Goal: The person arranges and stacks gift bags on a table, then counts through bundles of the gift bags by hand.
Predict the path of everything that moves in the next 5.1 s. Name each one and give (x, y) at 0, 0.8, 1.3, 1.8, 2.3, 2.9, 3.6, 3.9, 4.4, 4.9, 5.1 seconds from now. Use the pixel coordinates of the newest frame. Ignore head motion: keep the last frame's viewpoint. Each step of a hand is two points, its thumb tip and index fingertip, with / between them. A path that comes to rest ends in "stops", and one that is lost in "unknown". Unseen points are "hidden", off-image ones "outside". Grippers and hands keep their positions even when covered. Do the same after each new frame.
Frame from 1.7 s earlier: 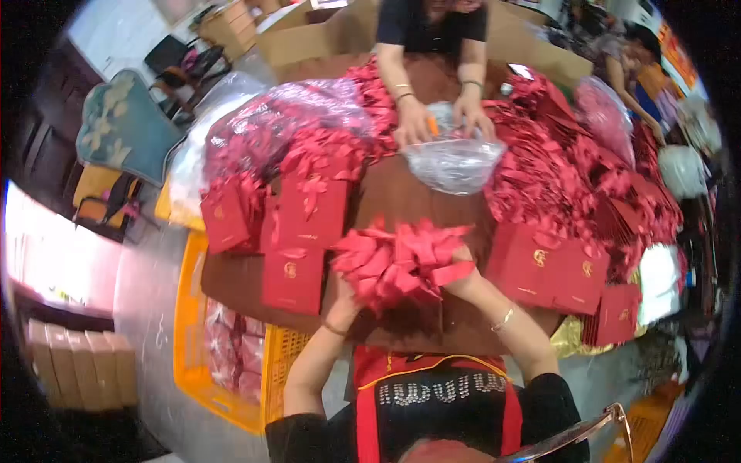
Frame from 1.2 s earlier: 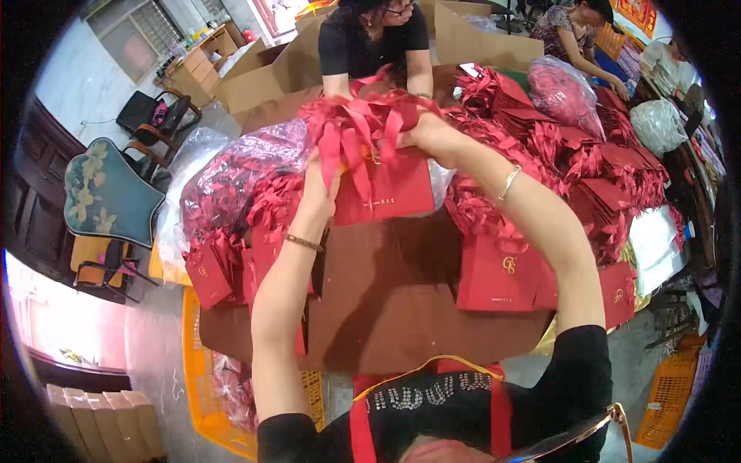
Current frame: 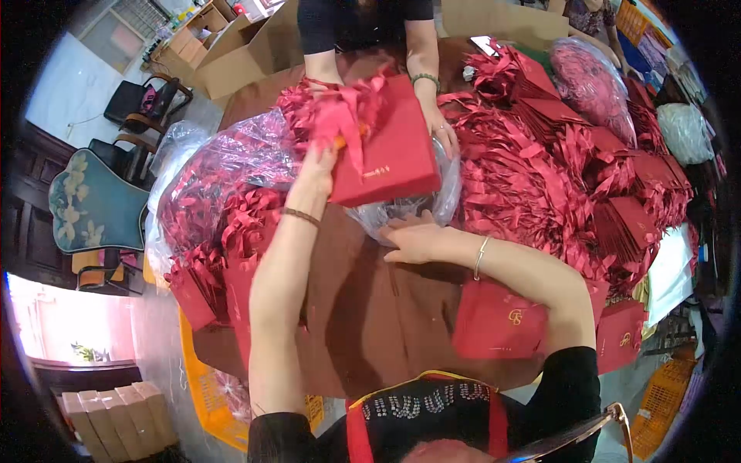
bundle of red gift bags with ribbons: (380, 141) (406, 174) (409, 177) (405, 174) (403, 173) stops
bundle of red gift bags with ribbons: (262, 346) (262, 346) (262, 346) (262, 346) (262, 346) (262, 346) (262, 346) (262, 346) (272, 354) (278, 382) (264, 391)
left hand: (325, 132)/(323, 127) (365, 165)/(366, 166) (378, 166)/(374, 163) (389, 171)/(371, 167) (401, 169)/(371, 180) (395, 188)/(361, 165) (347, 328)/(338, 311) (252, 354)/(228, 348) (262, 361)/(236, 349) (268, 391)/(257, 374) (257, 400)/(244, 380)
right hand: (390, 261)/(387, 236) (395, 269)/(384, 234) (401, 274)/(380, 246) (415, 238)/(408, 213) (411, 215)/(405, 195) (420, 219)/(407, 197) (425, 211)/(406, 191) (411, 216)/(385, 198) (295, 343)/(294, 317) (281, 300)/(284, 297) (291, 285)/(295, 284)

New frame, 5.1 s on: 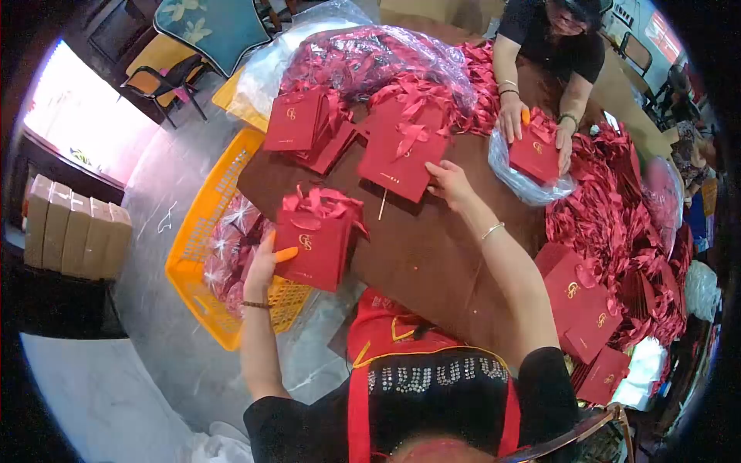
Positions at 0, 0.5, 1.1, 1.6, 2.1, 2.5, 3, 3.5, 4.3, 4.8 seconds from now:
bundle of red gift bags with ribbons: (313, 245) (386, 157) (391, 136) (379, 109) (405, 114) (407, 120) (415, 112) (407, 85) (484, 232) (465, 222)
left hand: (297, 250)/(293, 225) (369, 157)/(366, 144) (376, 137)/(370, 128) (357, 109)/(359, 102) (393, 107)/(389, 102) (399, 114)/(393, 107) (401, 106)/(387, 101) (378, 81)/(368, 69) (445, 237)/(460, 212) (434, 252)/(447, 172)
right hand: (426, 163)/(426, 166) (426, 156)/(426, 160) (431, 162)/(425, 137) (432, 156)/(430, 138) (435, 121)/(429, 129) (423, 125)/(430, 136) (432, 122)/(442, 122) (432, 100)/(455, 99) (445, 263)/(439, 236) (475, 254)/(491, 200)

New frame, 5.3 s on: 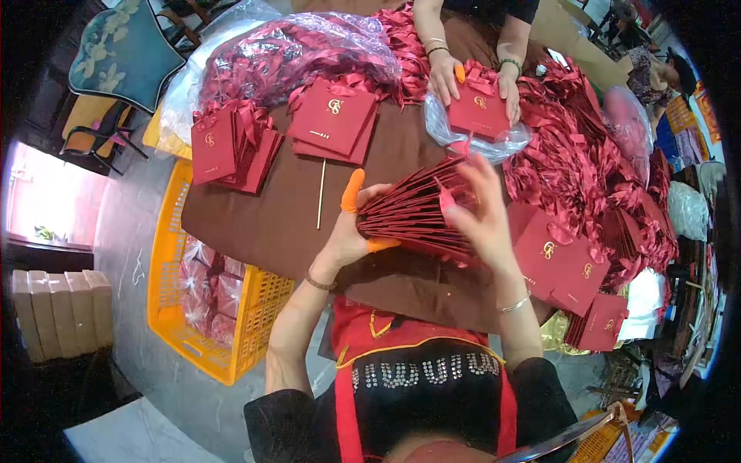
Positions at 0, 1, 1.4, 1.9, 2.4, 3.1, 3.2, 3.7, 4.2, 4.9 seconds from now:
bundle of red gift bags with ribbons: (417, 215) (410, 225) (407, 226) (407, 229) (409, 225) (405, 227) (410, 228) (407, 239) (409, 234) (408, 240)
left hand: (398, 248)/(360, 168) (384, 247)/(338, 181) (386, 247)/(340, 178) (384, 249)/(340, 179) (383, 248)/(342, 179) (385, 245)/(350, 178) (386, 247)/(350, 180) (389, 264)/(365, 190) (403, 265)/(354, 194) (331, 252)/(333, 203)
right hand: (447, 211)/(462, 163) (444, 187)/(428, 155) (440, 204)/(449, 191) (459, 182)/(464, 173) (464, 180)/(468, 174) (418, 203)/(414, 169) (424, 200)/(416, 169) (430, 280)/(468, 201) (424, 279)/(455, 185) (427, 264)/(432, 192)

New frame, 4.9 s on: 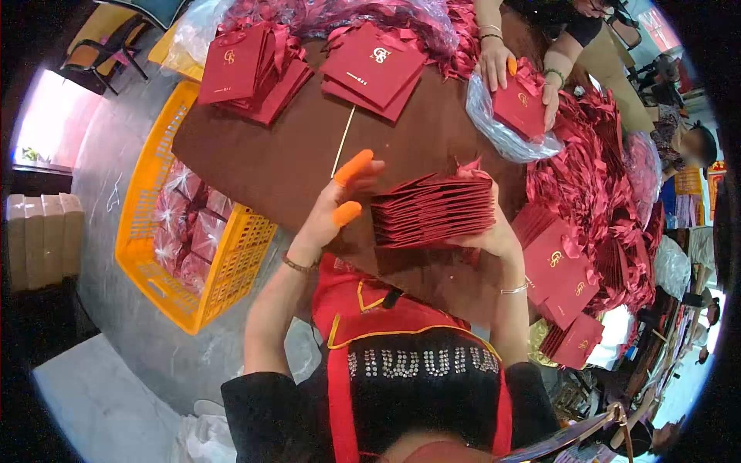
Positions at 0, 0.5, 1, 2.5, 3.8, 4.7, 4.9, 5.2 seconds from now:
bundle of red gift bags with ribbons: (434, 213) (435, 211) (436, 211) (435, 210) (434, 209) (440, 215) (442, 199) (438, 205)
single red gift bag with gold logo: (373, 65) (373, 65) (373, 65) (373, 65) (374, 66) (445, 98) (436, 258) (414, 244)
left hand: (359, 208)/(366, 154) (384, 211)/(395, 182) (382, 207)/(389, 180) (383, 224)/(379, 183) (362, 81)/(324, 56) (414, 81)/(396, 29) (405, 251)/(411, 212) (385, 243)/(381, 225)

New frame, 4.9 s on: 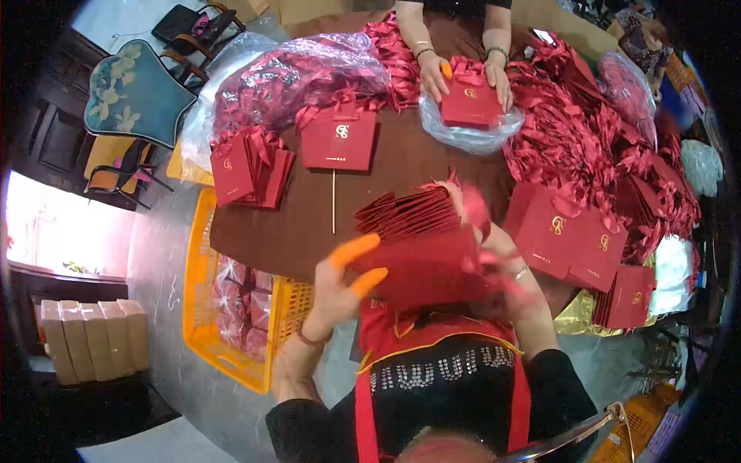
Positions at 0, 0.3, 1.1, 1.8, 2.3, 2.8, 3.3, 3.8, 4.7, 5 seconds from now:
bundle of red gift bags with ribbons: (410, 218) (407, 224) (414, 237) (406, 231) (407, 230) (426, 227) (444, 234) (443, 234) (428, 237) (426, 235)
left hand: (378, 269)/(368, 238) (379, 270)/(365, 256) (401, 257)/(351, 212) (382, 245)/(366, 217) (400, 247)/(374, 213) (416, 250)/(414, 194) (412, 260)/(418, 206) (419, 253)/(423, 222) (398, 250)/(410, 219) (398, 250)/(411, 218)
right hand: (440, 250)/(436, 189) (430, 250)/(425, 188) (452, 283)/(448, 191) (425, 260)/(447, 176) (422, 246)/(435, 201) (426, 251)/(436, 205) (470, 190)/(475, 184) (444, 261)/(462, 200) (443, 245)/(439, 223) (437, 251)/(441, 204)

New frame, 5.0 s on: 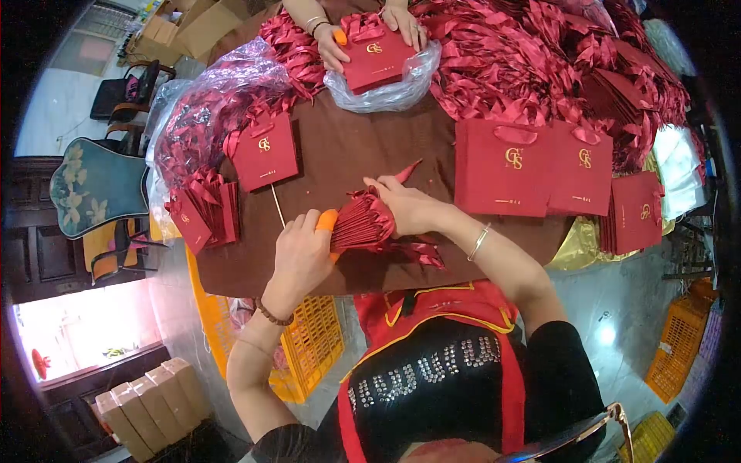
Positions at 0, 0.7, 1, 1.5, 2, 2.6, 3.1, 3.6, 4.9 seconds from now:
bundle of red gift bags with ribbons: (362, 222) (354, 208) (352, 207) (332, 198) (337, 197) (267, 192) (323, 237) (351, 209) (362, 202)
left hand: (336, 248)/(332, 215) (328, 229)/(319, 203) (328, 230)/(319, 190) (322, 227)/(303, 182) (316, 220)/(306, 200) (269, 213)/(239, 197) (310, 237)/(287, 209) (318, 220)/(314, 203) (348, 242)/(293, 212)
right hand: (384, 233)/(373, 181) (388, 239)/(369, 195) (387, 217)/(378, 190) (365, 195)/(368, 188) (368, 189)/(362, 184) (314, 135)/(268, 113) (343, 223)/(339, 187) (376, 224)/(349, 192) (411, 197)/(395, 183)

